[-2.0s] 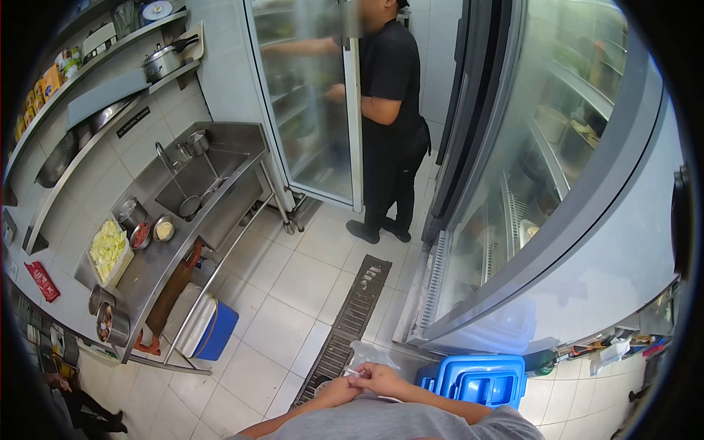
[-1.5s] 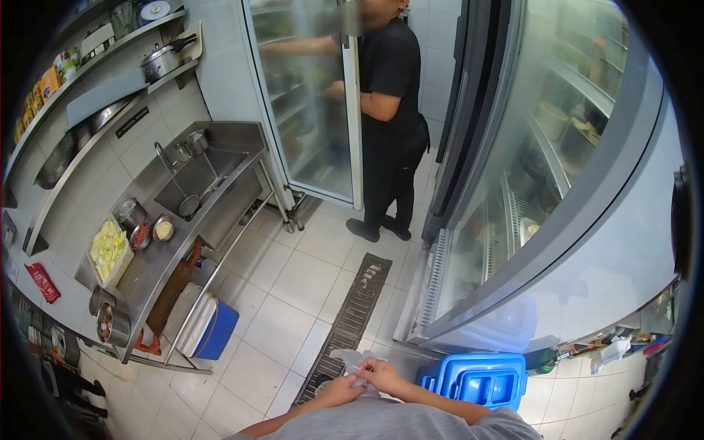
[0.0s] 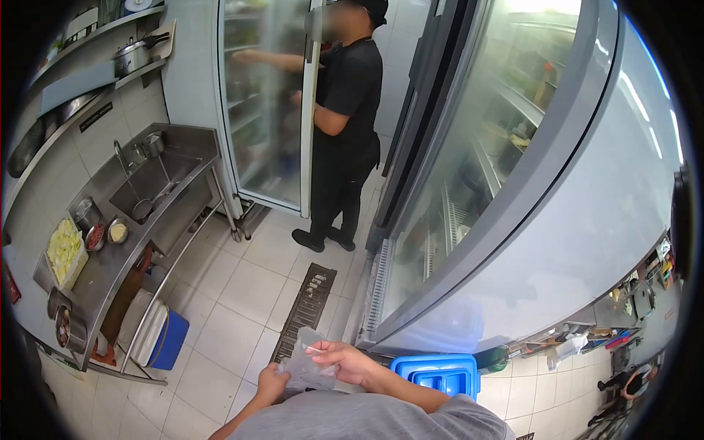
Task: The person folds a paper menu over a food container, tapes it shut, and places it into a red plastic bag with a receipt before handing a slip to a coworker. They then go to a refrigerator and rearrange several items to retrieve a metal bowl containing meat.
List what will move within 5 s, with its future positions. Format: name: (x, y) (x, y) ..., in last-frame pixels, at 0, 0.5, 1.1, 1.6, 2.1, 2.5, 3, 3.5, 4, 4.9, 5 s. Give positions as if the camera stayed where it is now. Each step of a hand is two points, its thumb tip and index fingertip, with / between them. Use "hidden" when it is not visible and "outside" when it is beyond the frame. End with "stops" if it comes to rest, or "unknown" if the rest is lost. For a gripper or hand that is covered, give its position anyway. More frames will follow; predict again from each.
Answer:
clear plastic bag: (309, 361) (294, 353) (234, 413) (258, 393) (317, 324) (303, 281) (326, 209) (327, 139) (334, 109) hidden hidden
knotted plastic bag of food: hidden hidden hidden hidden hidden hidden hidden (327, 153) (334, 119) hidden hidden
left hand: (288, 372)/(283, 368) (293, 376)/(292, 372) (231, 431)/(229, 427) (246, 417)/(245, 413) (293, 350)/(293, 344) (286, 299)/(287, 297) (311, 207)/(312, 208) (320, 136)/(318, 133) (320, 95)/(320, 91) (354, 108)/(356, 104) (397, 82)/(406, 74)
right hand: (314, 353)/(308, 350) (295, 387)/(281, 366) (246, 397)/(236, 392) (276, 389)/(269, 365) (348, 298)/(356, 273) (300, 227)/(303, 210) (336, 213)/(339, 201) (320, 143)/(315, 134) (325, 108)/(324, 107) (294, 163)/(293, 165) (297, 171)/(295, 173)

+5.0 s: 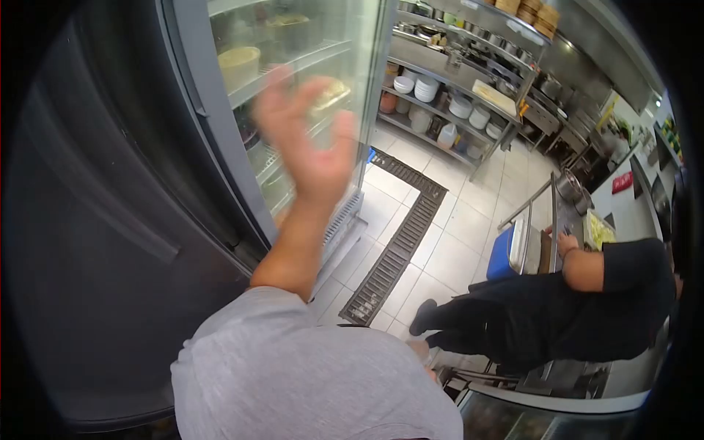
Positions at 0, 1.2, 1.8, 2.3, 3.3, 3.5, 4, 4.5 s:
clear plastic bag: hidden hidden (393, 300) (399, 89) (343, 187) (351, 204) (298, 273) (299, 271)
knotted plastic bag of food: hidden hidden (362, 279) (391, 49) (325, 32) stops
glass refrigerator door: (297, 104) (364, 117) (480, 83) (480, 83) (480, 83) (480, 83) (480, 83) (439, 123)
solid gray freezer door: (110, 242) (110, 242) (110, 242) (110, 242) (110, 242) (110, 242) (110, 242) (184, 287)
left hand: (351, 112)/(325, 82) (452, 122)/(456, 89) (330, 253)/(332, 236) (289, 221)/(284, 214) (351, 207)/(336, 197) (327, 215)/(323, 215) (276, 278)/(267, 274) (279, 279)/(270, 276)
right hand: (420, 361)/(420, 361) (428, 355)/(428, 352) (394, 268)/(386, 261) (415, 35)/(412, 29) (348, 180)/(340, 180) (359, 195)/(346, 192) (469, 231)/(471, 236) (486, 196)/(479, 198)

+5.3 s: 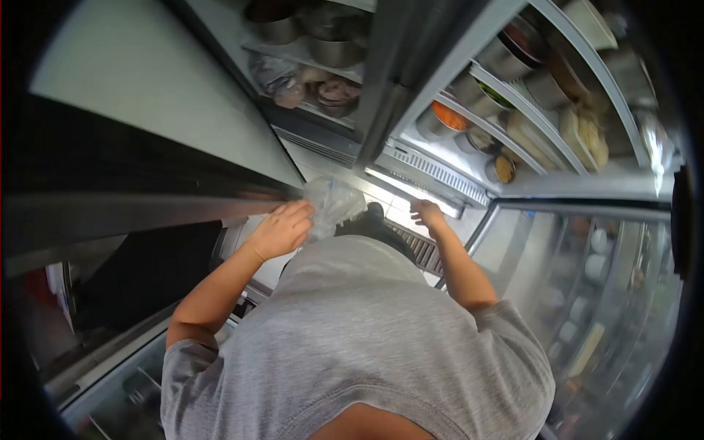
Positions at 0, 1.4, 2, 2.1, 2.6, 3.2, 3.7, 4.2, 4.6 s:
clear plastic bag: (333, 205) (299, 159) (308, 145) (312, 137) (306, 142) (306, 174) (294, 128) (296, 140) (306, 132)
solid gray freezer door: (154, 126) (160, 111) stops
left hand: (305, 230)/(308, 221) (282, 172)/(274, 158) (296, 153)/(283, 143) (297, 148)/(283, 140) (295, 153)/(284, 147) (294, 186)/(283, 176) (288, 141)/(274, 121) (288, 146)/(273, 131) (299, 138)/(287, 127)
right hand: (411, 202)/(410, 203) (332, 76)/(329, 81) (318, 81)/(320, 70) (319, 88)/(317, 78) (329, 88)/(329, 74) (327, 129)/(326, 126) (322, 77)/(323, 68) (344, 78)/(341, 84) (342, 81)/(349, 74)

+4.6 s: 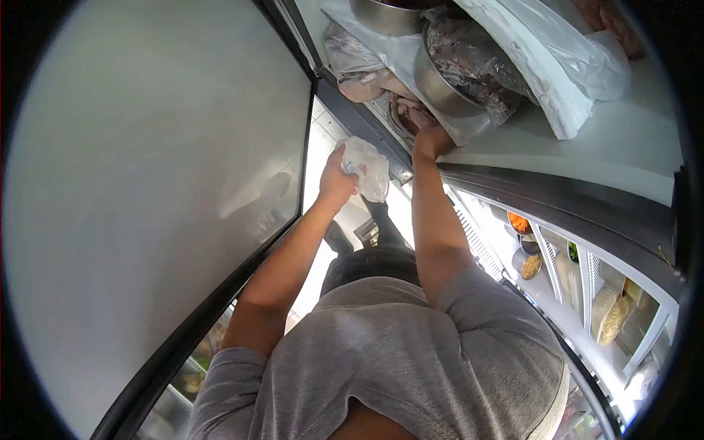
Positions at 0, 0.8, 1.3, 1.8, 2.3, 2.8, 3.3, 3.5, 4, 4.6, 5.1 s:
clear plastic bag: (365, 168) (360, 153) (357, 166) (347, 167) (350, 175) (354, 154) (358, 155) (351, 163) (349, 160) (338, 150) (351, 149)
left hand: (355, 175)/(345, 147) (347, 169)/(341, 130) (338, 186)/(334, 140) (330, 193)/(325, 150) (336, 197)/(326, 154) (344, 179)/(337, 136) (342, 183)/(334, 140) (333, 192)/(324, 151) (333, 186)/(325, 147) (312, 171)/(299, 132) (318, 186)/(312, 137)
right hand: (434, 116)/(445, 110) (383, 138)/(379, 133) (398, 125)/(403, 112) (404, 106)/(407, 98) (402, 102)/(408, 102) (357, 150)/(355, 145) (414, 104)/(417, 98) (411, 107)/(414, 101) (410, 113)/(413, 103) (342, 159)/(353, 161) (337, 176)/(341, 122)

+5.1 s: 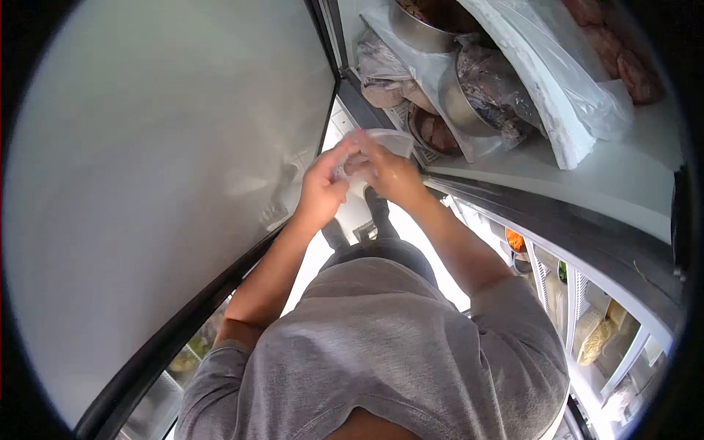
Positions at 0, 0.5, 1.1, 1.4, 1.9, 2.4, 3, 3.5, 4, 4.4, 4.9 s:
clear plastic bag: (376, 152) (335, 162) (304, 143) (307, 169) (326, 164) (390, 159) (342, 87) outside outside outside outside
left hand: (342, 181)/(342, 135) (396, 210)/(371, 161) (265, 129)/(313, 113) (304, 157)/(327, 144) (338, 170)/(345, 177) (341, 163)/(337, 152) (357, 7)/(356, 13) unknown
right hand: (360, 175)/(370, 125) (222, 154)/(220, 135) (345, 147)/(348, 122) (337, 203)/(332, 188) (298, 145)/(297, 119) (390, 163)/(395, 158) outside unknown

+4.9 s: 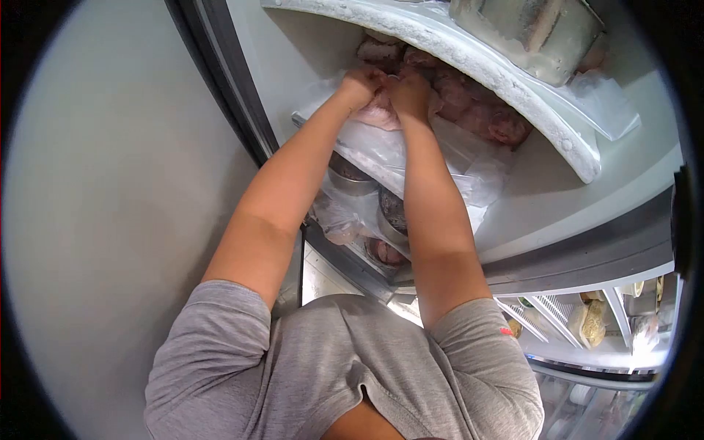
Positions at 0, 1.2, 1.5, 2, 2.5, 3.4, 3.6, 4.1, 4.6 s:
clear plastic bag: (381, 109) (384, 111) (384, 116) (414, 117) hidden hidden hidden hidden hidden
small metal meat bowl: (386, 252) (386, 252) (386, 252) (380, 250) (375, 248) (352, 278) (355, 280) (352, 270) (355, 300)
handful of raw meat: hidden hidden hidden hidden hidden (343, 280) (345, 279) (376, 258) (383, 255)
left hand: (384, 77)/(382, 77) (382, 74)/(382, 76) (358, 68)/(353, 61) (313, 259)/(313, 254) (343, 252)/(340, 247) (333, 282)/(330, 272) (336, 284)/(333, 271) (337, 273)/(332, 261) (335, 300)/(337, 283)
right hand: (383, 78)/(396, 71) (383, 80)/(384, 81) (395, 97)/(400, 94) (378, 231)/(380, 231) (379, 230)/(385, 227) (374, 280)/(392, 271) (342, 279)/(355, 265) (373, 251)/(375, 249) (389, 294)/(387, 291)

